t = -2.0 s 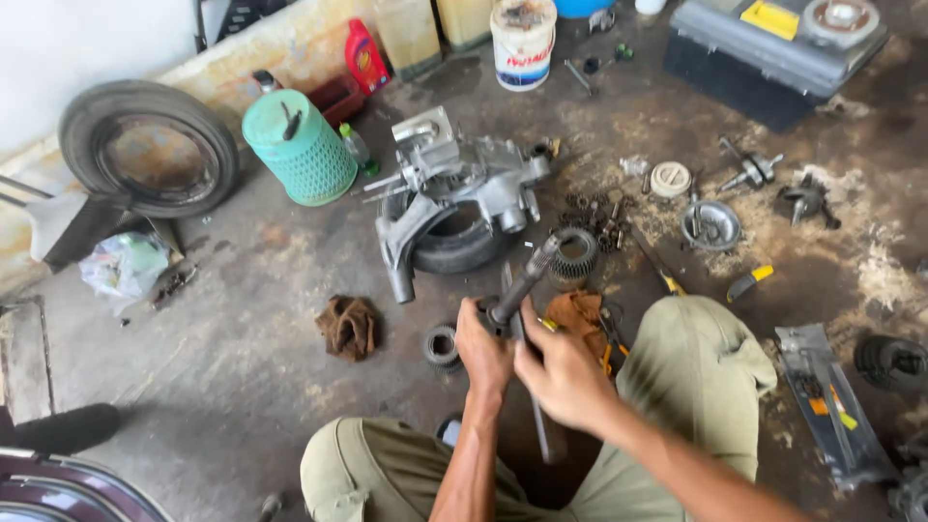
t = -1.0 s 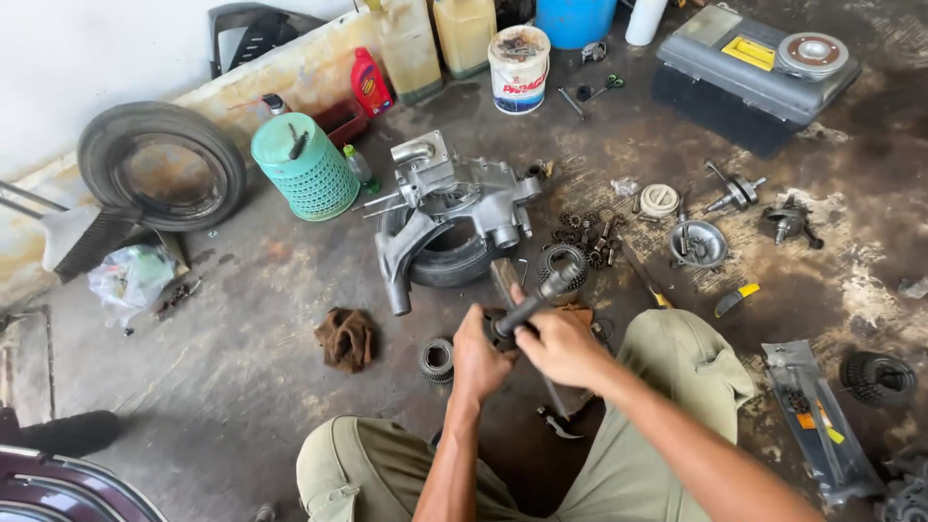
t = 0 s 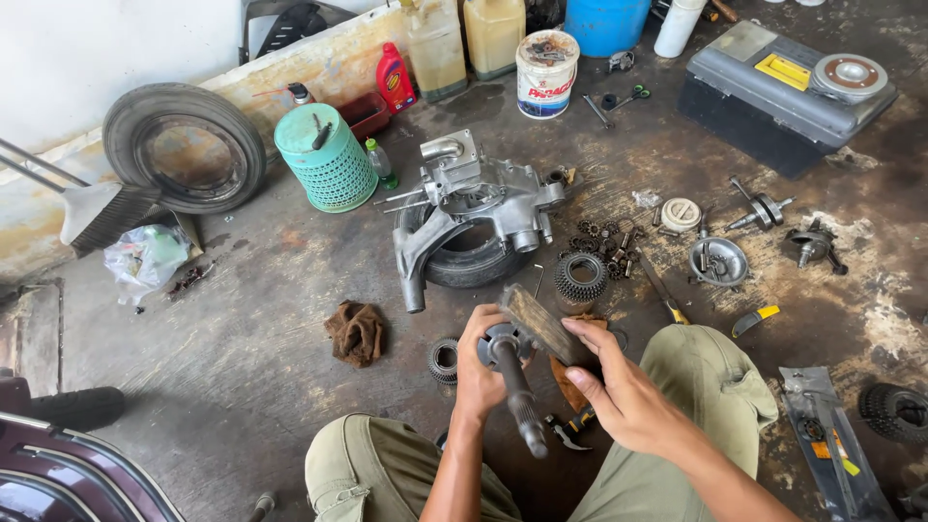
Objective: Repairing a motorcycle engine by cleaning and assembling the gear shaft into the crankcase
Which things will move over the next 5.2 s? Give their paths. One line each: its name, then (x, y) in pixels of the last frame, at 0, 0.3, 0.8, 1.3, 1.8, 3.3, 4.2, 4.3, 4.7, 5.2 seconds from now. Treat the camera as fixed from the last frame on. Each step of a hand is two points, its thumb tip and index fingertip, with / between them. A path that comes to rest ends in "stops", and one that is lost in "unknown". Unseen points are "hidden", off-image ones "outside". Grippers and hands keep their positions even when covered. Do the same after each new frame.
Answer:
steel splined gear shaft: (512, 374) (538, 369) (565, 363) (585, 369) (586, 369) (491, 320) (541, 306) (545, 307) (544, 306) (572, 290)
flat rusty metal bar: (558, 336) (551, 335) (544, 329) (561, 330) (565, 318) (542, 393) (556, 403) stops
left hand: (535, 355)/(516, 321) (538, 358)/(515, 321) (550, 368)/(529, 339) (557, 373)/(533, 334) (557, 378)/(531, 333) (524, 340)/(494, 318) (578, 363)/(541, 313) (561, 357)/(544, 313) (526, 338)/(539, 332) (526, 335)/(550, 348)
right hand: (576, 373)/(572, 323) (577, 352)/(571, 326) (555, 334)/(559, 321) (571, 327)/(577, 318) (581, 311)/(586, 305) (531, 388)/(555, 371) (535, 324)/(529, 310) (538, 325)/(535, 315) (539, 321)/(537, 320) (575, 245)/(560, 268)

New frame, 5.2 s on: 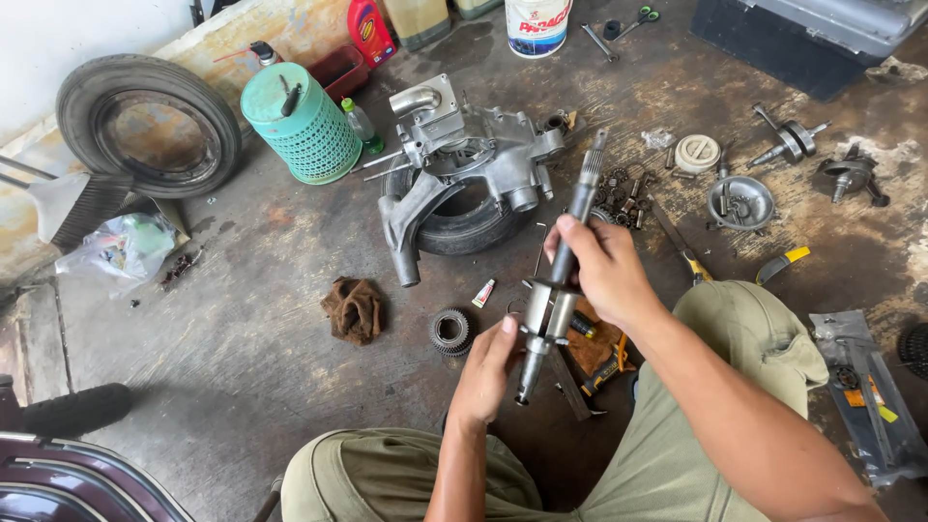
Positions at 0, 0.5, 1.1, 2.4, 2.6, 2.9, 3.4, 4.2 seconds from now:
steel splined gear shaft: (561, 267) (589, 246) (617, 259) (599, 252) stops
left hand: (511, 320)/(541, 329) (539, 370)/(532, 337) (506, 346)/(493, 317) (508, 360)/(492, 334) (508, 358)/(492, 331) (510, 356)/(493, 332) (519, 345)/(497, 318) (521, 346)/(497, 321)
right hand: (561, 216)/(547, 243) (607, 203)/(583, 218) (679, 216)/(642, 231) (645, 208)/(622, 221) (640, 211)/(617, 223) (649, 207)/(639, 211) (646, 211)/(621, 228) (642, 211)/(622, 222)

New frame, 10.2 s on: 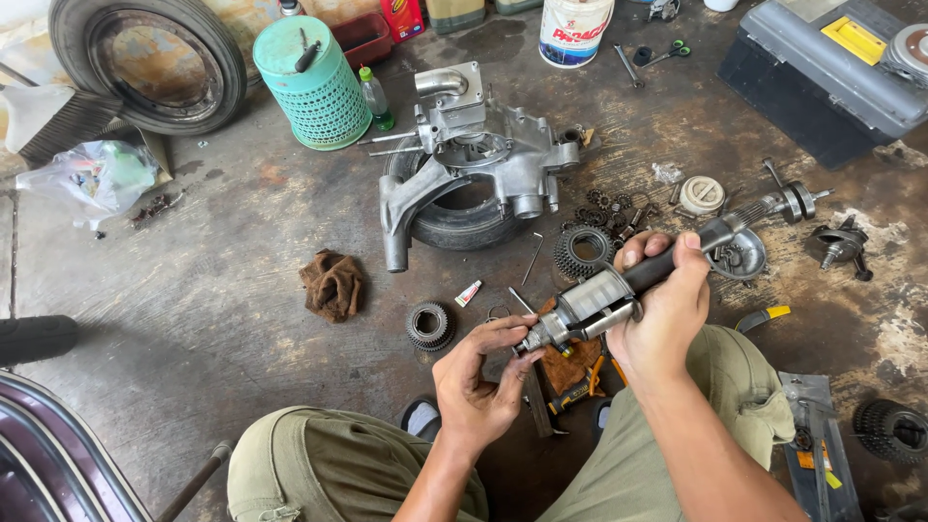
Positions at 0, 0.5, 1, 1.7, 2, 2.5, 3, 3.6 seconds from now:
steel splined gear shaft: (639, 277) (574, 296) (618, 277) (589, 292) (593, 306) (581, 299) (557, 305) (597, 354)
left hand: (532, 354)/(520, 339) (544, 350)/(544, 324) (535, 340)/(525, 317) (507, 297)/(525, 258) (512, 266)/(545, 251) (545, 256)/(559, 246) (531, 257)/(545, 246) (609, 320)/(623, 322)
right hand: (691, 239)/(662, 252) (598, 253)/(583, 259) (664, 235)/(648, 243) (632, 267)/(610, 278) (627, 310)/(592, 317) (604, 337)/(589, 323) (741, 350)/(713, 326) (695, 372)/(675, 352)

